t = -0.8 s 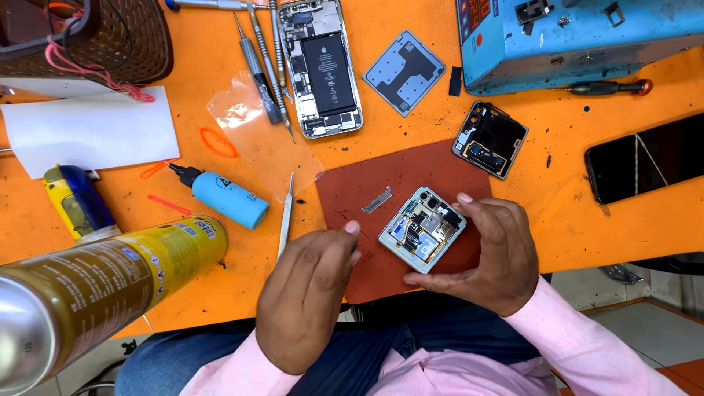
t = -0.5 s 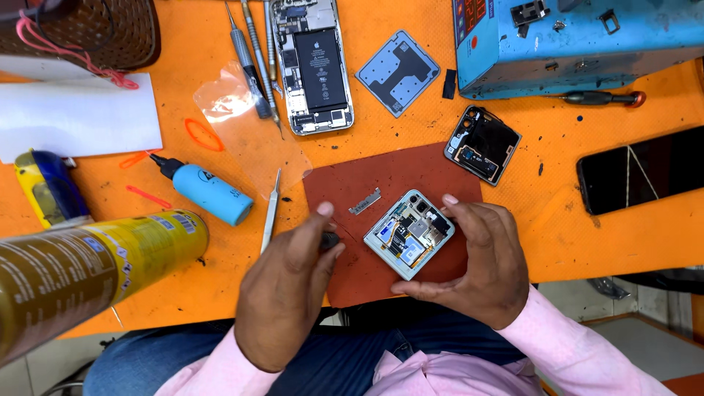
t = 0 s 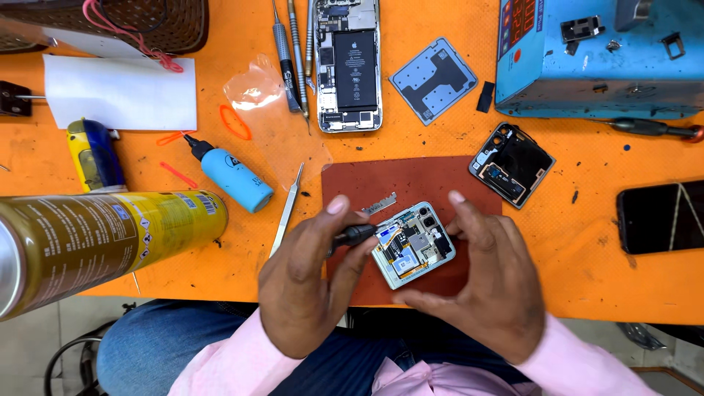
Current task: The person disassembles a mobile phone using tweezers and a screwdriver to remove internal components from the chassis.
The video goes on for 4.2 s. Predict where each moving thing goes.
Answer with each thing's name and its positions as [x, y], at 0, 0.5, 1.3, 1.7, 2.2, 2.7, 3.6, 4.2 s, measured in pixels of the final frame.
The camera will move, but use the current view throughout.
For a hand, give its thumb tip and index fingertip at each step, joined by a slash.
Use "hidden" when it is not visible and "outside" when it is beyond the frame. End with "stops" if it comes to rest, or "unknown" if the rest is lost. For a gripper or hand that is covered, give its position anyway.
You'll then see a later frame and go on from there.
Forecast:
opened square flip phone chassis: [412, 245] [427, 237] stops
black square phone cover panel with camera holes: [512, 165] [512, 165] [512, 165] [512, 165] [512, 165] [526, 157] [484, 149] [478, 150]
black ribbed-grip screwdriver: [352, 235] [407, 200] hidden hidden hidden hidden hidden hidden
left hand: [372, 240]/[336, 199] [417, 215]/[412, 154] [434, 223]/[441, 185] [450, 214]/[444, 174] [451, 202]/[440, 158] [421, 220]/[445, 166] [418, 221]/[436, 159] [439, 223]/[454, 164]
right hand: [401, 302]/[457, 194] [491, 157]/[489, 135] [517, 133]/[518, 113] [532, 115]/[534, 97] [537, 127]/[550, 96] [510, 198]/[567, 103] [477, 185]/[522, 104] [584, 139]/[607, 133]

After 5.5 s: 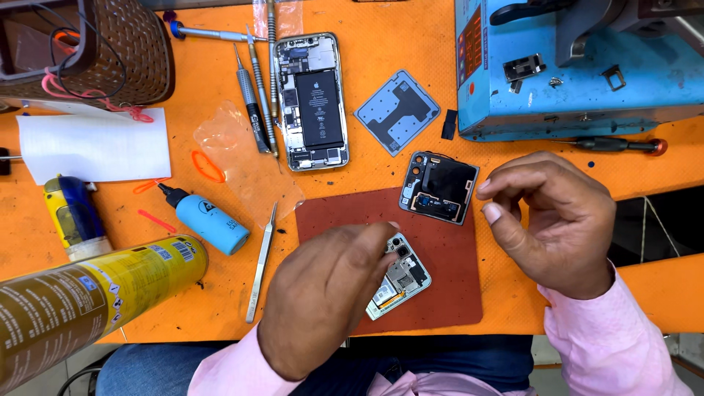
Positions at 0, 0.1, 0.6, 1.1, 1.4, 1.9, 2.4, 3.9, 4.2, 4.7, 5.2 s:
black ribbed-grip screwdriver: hidden hidden [362, 247] [360, 247] [358, 246] [353, 242] [352, 241] [346, 244] [343, 241] [326, 255] [312, 281]
left hand: [386, 268]/[396, 223] [390, 270]/[390, 222] [383, 259]/[361, 212] [381, 258]/[360, 210] [381, 258]/[356, 209] [374, 254]/[348, 207] [374, 253]/[342, 206] [373, 254]/[340, 207] [370, 250]/[338, 203] [355, 263]/[316, 218] [341, 289]/[299, 248]
right hand: [487, 207]/[490, 189] [474, 215]/[473, 196] [430, 241]/[430, 220] [510, 179]/[516, 184] [523, 175]/[529, 173] [533, 173]/[541, 169] [531, 173]/[539, 171] [494, 190]/[500, 186] [459, 211]/[462, 201] [395, 257]/[402, 231] [379, 250]/[383, 237]

